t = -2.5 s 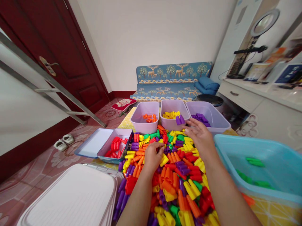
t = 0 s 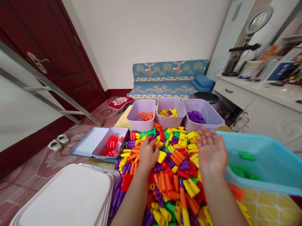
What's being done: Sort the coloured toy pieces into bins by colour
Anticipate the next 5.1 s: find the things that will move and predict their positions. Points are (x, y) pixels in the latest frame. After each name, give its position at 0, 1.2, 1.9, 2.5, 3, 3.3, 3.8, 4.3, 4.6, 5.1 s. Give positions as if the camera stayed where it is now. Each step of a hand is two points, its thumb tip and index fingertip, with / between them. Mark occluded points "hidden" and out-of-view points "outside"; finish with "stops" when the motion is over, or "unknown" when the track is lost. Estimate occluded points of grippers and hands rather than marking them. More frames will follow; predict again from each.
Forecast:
green toy piece: hidden hidden (170, 147) (238, 145) (249, 166) (249, 166) (249, 166) hidden hidden hidden
green toy piece: hidden hidden (163, 155) (164, 153) (164, 149) (165, 151) (213, 129) hidden hidden hidden
purple toy piece: hidden hidden hidden hidden hidden hidden (156, 160) (166, 148) (168, 150) (175, 143)
left hand: (157, 146)/(158, 140) (158, 138)/(159, 137) (164, 150)/(165, 143) (163, 150)/(166, 147) (164, 149)/(164, 144) (161, 145)/(163, 143) (156, 165)/(161, 158) (166, 149)/(170, 148) (170, 151)/(170, 151) (156, 146)/(160, 140)
right hand: (219, 134)/(210, 130) (168, 145)/(167, 143) (171, 150)/(171, 144) (235, 138)/(221, 133) (164, 153)/(163, 146) (166, 153)/(164, 150) (211, 132)/(214, 134) (179, 139)/(176, 136) (168, 148)/(166, 146) (178, 143)/(176, 140)

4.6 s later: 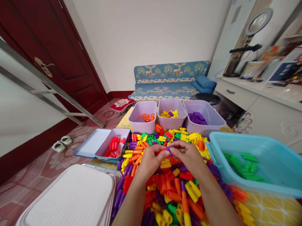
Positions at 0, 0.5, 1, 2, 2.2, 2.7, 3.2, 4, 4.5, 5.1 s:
yellow toy piece: (166, 163) (166, 163) (165, 161) (156, 154) stops
purple toy piece: (169, 151) (176, 144) (197, 114) hidden hidden hidden hidden hidden hidden hidden
orange toy piece: (175, 159) (175, 159) (175, 159) (171, 149) (169, 147) (158, 134) (144, 117) stops
red toy piece: hidden hidden hidden hidden hidden (173, 156) (173, 156) (168, 151) (126, 135) hidden
left hand: (171, 152)/(171, 152) (157, 147)/(161, 141) (170, 169)/(170, 152) (156, 145)/(157, 140) (167, 149)/(166, 139) (157, 136)/(157, 133) (160, 134)/(162, 128) (164, 156)/(169, 145) (125, 134)/(127, 133) (158, 159)/(157, 144)
right hand: (169, 149)/(167, 147) (179, 144)/(177, 141) (195, 133)/(197, 125) (174, 144)/(171, 144) (172, 143)/(170, 143) (172, 143)/(170, 143) (174, 142)/(172, 142) (168, 155)/(168, 147) (172, 144)/(171, 143) (174, 144)/(173, 144)

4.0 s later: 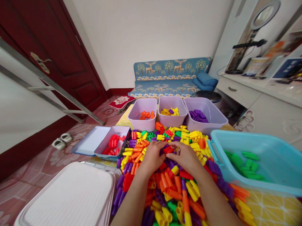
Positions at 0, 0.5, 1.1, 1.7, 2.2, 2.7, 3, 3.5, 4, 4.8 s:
yellow toy piece: (156, 153) (156, 153) (154, 152) (165, 151) (171, 145) (171, 151) (171, 151) (168, 147) (174, 143) hidden
red toy piece: (168, 149) (126, 132) hidden hidden hidden hidden hidden hidden hidden hidden
purple toy piece: hidden hidden hidden hidden hidden hidden (157, 143) (161, 140) (157, 135) (159, 120)
left hand: (164, 154)/(170, 143) (124, 132)/(126, 131) (158, 157)/(157, 142) (168, 149)/(167, 142) (149, 159)/(151, 146) (157, 144)/(159, 136) (155, 146)/(157, 142) (160, 137)/(159, 135) (159, 136)/(156, 131) (161, 121)/(158, 114)
right hand: (168, 153)/(168, 145) (172, 143)/(171, 141) (174, 143)/(173, 142) (167, 149)/(165, 143) (174, 144)/(174, 142) (174, 149)/(172, 145) (174, 149)/(172, 147) (171, 147)/(169, 139) (180, 141)/(173, 139) (180, 109)/(179, 109)

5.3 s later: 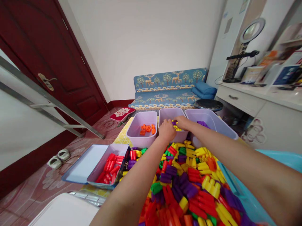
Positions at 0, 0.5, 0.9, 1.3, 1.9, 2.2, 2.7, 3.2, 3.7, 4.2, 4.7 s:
purple toy piece: (174, 123) (177, 117) (180, 111) hidden hidden hidden hidden hidden hidden hidden hidden
yellow toy piece: hidden hidden hidden hidden hidden hidden (185, 197) (185, 197) (185, 202) (185, 156) hidden
left hand: (172, 127)/(172, 121) (167, 127)/(169, 121) (166, 128)/(170, 120) (180, 167)/(183, 150) outside/(181, 203) (166, 192)/(162, 168) (171, 196)/(175, 180) (170, 195)/(173, 190) (170, 193)/(175, 182) stops

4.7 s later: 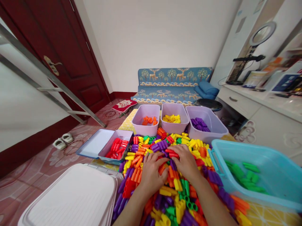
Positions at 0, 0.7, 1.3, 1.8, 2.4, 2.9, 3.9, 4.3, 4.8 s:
red toy piece: (172, 153) (168, 161) (148, 146) (124, 144) hidden hidden hidden hidden hidden
red toy piece: hidden (173, 156) (172, 156) (172, 156) (169, 158) (146, 143) hidden hidden hidden
purple toy piece: hidden hidden hidden hidden hidden hidden hidden (171, 149) (177, 151)
left hand: (167, 168)/(171, 160) (166, 162)/(166, 159) (146, 149)/(145, 149) (124, 148)/(123, 142) (170, 161)/(168, 150) (146, 146)/(144, 144) (168, 162)/(171, 146) (169, 152)/(172, 146) (174, 160)/(175, 156)
right hand: (173, 156)/(166, 149) (174, 157)/(172, 154) (173, 158)/(173, 155) (173, 158)/(173, 155) (172, 160)/(172, 155) (173, 159)/(171, 156) (173, 158)/(171, 157) (175, 157)/(173, 154) (177, 155)/(176, 149)

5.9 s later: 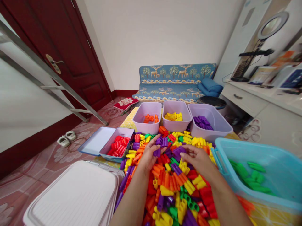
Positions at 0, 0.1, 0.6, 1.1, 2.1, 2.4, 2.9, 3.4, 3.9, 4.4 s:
purple toy piece: (179, 152) (194, 133) hidden hidden hidden hidden hidden hidden hidden hidden
purple toy piece: (162, 143) (162, 142) (167, 150) (170, 151) (170, 146) (170, 144) hidden hidden hidden hidden
purple toy piece: (157, 153) (157, 152) (160, 149) (160, 154) (159, 154) (159, 154) (160, 148) (158, 141) (159, 140) (167, 146)
purple toy piece: hidden hidden hidden hidden hidden hidden hidden (165, 146) (177, 136) hidden
left hand: (161, 146)/(160, 135) (162, 145)/(160, 135) (167, 146)/(168, 143) (163, 142)/(169, 145) (168, 146)/(170, 156) (161, 141)/(168, 146) (161, 151)/(163, 141) (159, 141)/(157, 137) (158, 140)/(157, 136) (166, 144)/(165, 139)
right hand: (181, 151)/(180, 146) (192, 139)/(192, 134) (170, 154)/(170, 146) (172, 154)/(173, 151) (174, 150)/(174, 143) (177, 150)/(176, 150) (175, 152)/(174, 149) (170, 144)/(162, 139) (180, 137)/(179, 133) (170, 148)/(170, 141)

